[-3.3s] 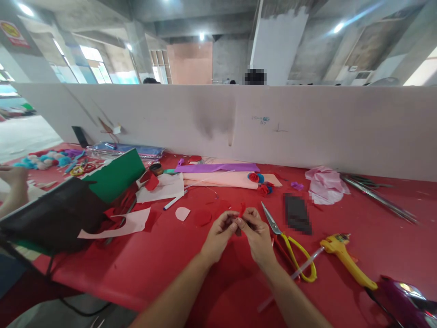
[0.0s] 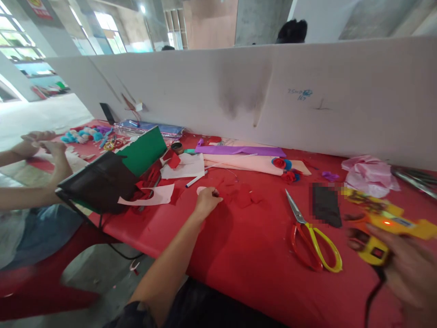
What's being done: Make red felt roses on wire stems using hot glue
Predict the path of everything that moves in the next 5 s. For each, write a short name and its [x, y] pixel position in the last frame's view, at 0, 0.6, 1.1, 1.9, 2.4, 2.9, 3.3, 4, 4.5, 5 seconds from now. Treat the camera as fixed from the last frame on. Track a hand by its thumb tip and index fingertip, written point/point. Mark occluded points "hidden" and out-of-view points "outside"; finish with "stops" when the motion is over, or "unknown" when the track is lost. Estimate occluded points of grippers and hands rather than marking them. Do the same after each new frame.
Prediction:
yellow hot glue gun: [384, 228] [297, 234] [276, 231] [269, 224] [274, 222] [332, 230] [375, 236] [381, 239] stops
red felt rose on wire stem: [222, 190] [241, 201] [240, 200] [240, 202] [243, 202] [241, 185] [256, 181] [262, 191] [262, 189] [261, 187]
red felt petal: hidden hidden hidden hidden hidden hidden hidden [269, 201] [275, 192] [273, 191]
left hand: [221, 200]/[219, 199] [241, 215]/[241, 219] [239, 211]/[239, 215] [239, 211]/[239, 216] [239, 212]/[238, 217] [246, 197]/[241, 204] [259, 193]/[257, 196] [255, 201]/[258, 204] [257, 192]/[256, 196] [262, 195]/[260, 193]
right hand: [354, 221]/[343, 226] [285, 239]/[287, 251] [267, 236]/[269, 248] [262, 229]/[258, 230] [266, 227]/[261, 224] unknown

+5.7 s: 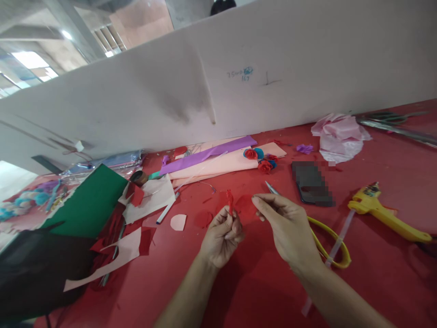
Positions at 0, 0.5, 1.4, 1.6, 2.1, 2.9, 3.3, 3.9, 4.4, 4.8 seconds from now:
red felt rose on wire stem: [230, 200] [228, 197] [237, 198] [238, 199] [243, 204] [244, 206] [239, 207] [238, 200] [235, 198] [239, 200]
left hand: [234, 216]/[234, 217] [230, 211]/[227, 213] [238, 211]/[235, 202] [238, 211]/[236, 203] [242, 213]/[240, 210] [243, 213]/[242, 216] [238, 211]/[239, 214] [234, 208]/[237, 210] [232, 207]/[235, 209] [235, 208]/[238, 211]
right hand: [256, 200]/[253, 198] [255, 199]/[256, 196] [259, 201]/[258, 194] [258, 201]/[257, 192] [258, 204]/[255, 193] [258, 205]/[255, 193] [258, 204]/[255, 198] [237, 216]/[238, 208] [242, 212]/[238, 207] [242, 212]/[239, 209]

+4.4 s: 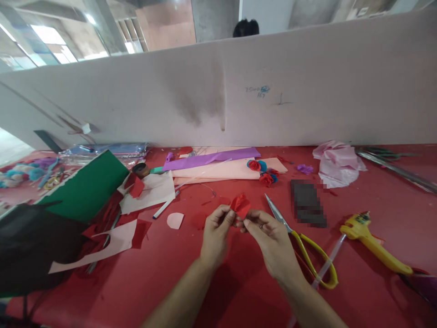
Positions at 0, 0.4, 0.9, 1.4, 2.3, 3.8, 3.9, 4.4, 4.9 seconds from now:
red felt rose on wire stem: [238, 204] [242, 207] [243, 207] [245, 207] [244, 205] [247, 208] [245, 207] [234, 202] [241, 198]
red felt petal: [243, 209] [246, 208] [247, 209] [249, 207] [249, 205] [252, 208] [250, 206] [237, 202] [242, 200]
left hand: [234, 213]/[236, 215] [236, 214]/[239, 217] [234, 216]/[240, 217] [234, 219]/[241, 214] [235, 219]/[241, 214] [240, 221]/[241, 221] [239, 220]/[239, 219] [236, 215]/[232, 215] [234, 214]/[232, 208]

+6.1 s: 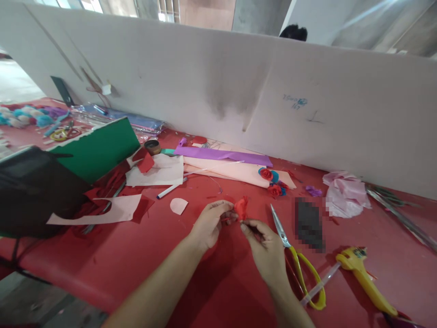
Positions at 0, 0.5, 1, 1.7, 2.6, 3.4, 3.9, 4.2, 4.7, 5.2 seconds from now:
red felt rose on wire stem: [242, 207] [248, 204] [248, 203] [247, 202] [248, 200] [249, 199] [249, 198] [248, 199] [246, 200] [250, 201]
red felt petal: [239, 209] [243, 208] [242, 207] [240, 207] [236, 209] [239, 208] [241, 211] [244, 213] [254, 219] [247, 218]
left hand: [234, 206]/[234, 208] [233, 208]/[232, 211] [236, 215]/[239, 195] [243, 213]/[243, 212] [242, 213]/[235, 206] [244, 215]/[242, 209] [234, 201]/[239, 218] [242, 220]/[248, 220] [246, 239]/[265, 232] [245, 215]/[248, 213]
right hand: [243, 225]/[240, 224] [247, 224]/[244, 223] [247, 225]/[244, 223] [247, 225]/[244, 223] [248, 224]/[245, 222] [248, 225]/[244, 221] [249, 224]/[245, 223] [249, 225]/[244, 225] [253, 228]/[247, 228] [252, 223]/[246, 219]

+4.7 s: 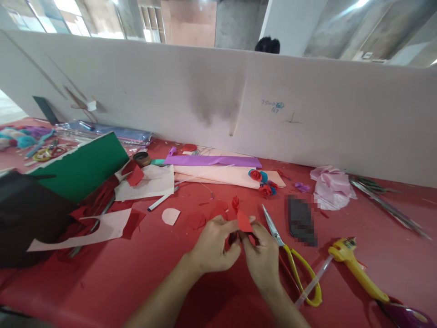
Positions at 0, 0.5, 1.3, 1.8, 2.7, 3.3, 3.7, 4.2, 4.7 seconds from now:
red felt rose on wire stem: [236, 203] [238, 204] [227, 203] [238, 208] [242, 212] [249, 218] [249, 220] [249, 219] [241, 206]
red felt petal: [244, 222] [237, 221] [224, 220] [235, 227] [255, 229] [260, 232] [252, 244] [253, 243] [230, 210]
left hand: [237, 243]/[255, 234] [234, 219]/[237, 217] [235, 223]/[236, 222] [236, 237]/[236, 221] [245, 229]/[243, 227] [250, 233]/[246, 234] [251, 237]/[247, 236] [250, 234]/[247, 233] [238, 221]/[237, 224]
right hand: [244, 231]/[238, 231] [242, 226]/[236, 223] [244, 229]/[249, 221] [245, 235]/[237, 228] [253, 231]/[252, 226] [253, 234]/[256, 226] [253, 239]/[255, 233] [249, 237]/[254, 231] [270, 243]/[262, 233]

